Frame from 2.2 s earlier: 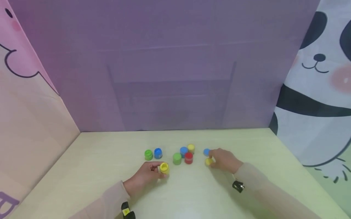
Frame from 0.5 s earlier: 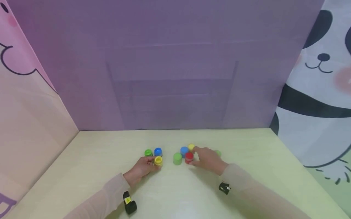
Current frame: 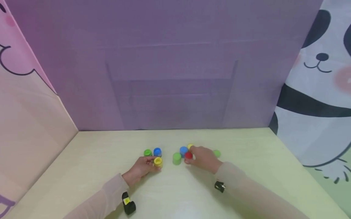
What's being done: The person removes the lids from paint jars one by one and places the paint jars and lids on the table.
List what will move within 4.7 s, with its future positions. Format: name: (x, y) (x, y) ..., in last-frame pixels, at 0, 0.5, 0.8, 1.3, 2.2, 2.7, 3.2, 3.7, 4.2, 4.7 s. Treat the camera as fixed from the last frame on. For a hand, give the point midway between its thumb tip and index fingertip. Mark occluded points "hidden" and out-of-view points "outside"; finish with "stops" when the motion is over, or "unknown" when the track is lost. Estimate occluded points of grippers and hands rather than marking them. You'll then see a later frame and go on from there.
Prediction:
red paint jar: (188, 159) (188, 160) (189, 160) (188, 172) (186, 199) stops
red lid: (189, 156) (189, 157) (189, 158) (188, 169) (187, 197) stops
left hand: (161, 164) (161, 159) (166, 159) (175, 173) (187, 198) (190, 202) (190, 204) stops
right hand: (189, 159) (189, 160) (189, 161) (188, 172) (187, 200) stops

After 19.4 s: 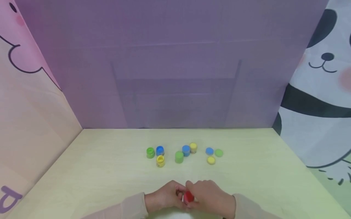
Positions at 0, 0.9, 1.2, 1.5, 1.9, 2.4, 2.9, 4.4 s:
red paint jar: (186, 198) (188, 198) (186, 195) (180, 191) (170, 183) (160, 173) (152, 164) (151, 162)
red lid: (189, 196) (197, 188) (206, 183) (213, 175) (219, 166) (221, 161) stops
left hand: (192, 202) (193, 201) (191, 198) (184, 193) (174, 185) (164, 174) (155, 165) (154, 163)
right hand: (189, 201) (198, 192) (206, 185) (214, 177) (220, 168) (221, 163) (221, 163) (181, 156)

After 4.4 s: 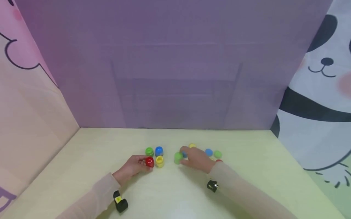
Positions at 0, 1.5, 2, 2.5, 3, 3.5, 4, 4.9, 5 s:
green paint jar with lid: (178, 158) (190, 169) (192, 185) (192, 191) stops
left hand: (152, 164) (166, 166) (185, 188) (191, 193) (192, 197) stops
right hand: (181, 157) (191, 170) (192, 186) (193, 193) (194, 195) stops

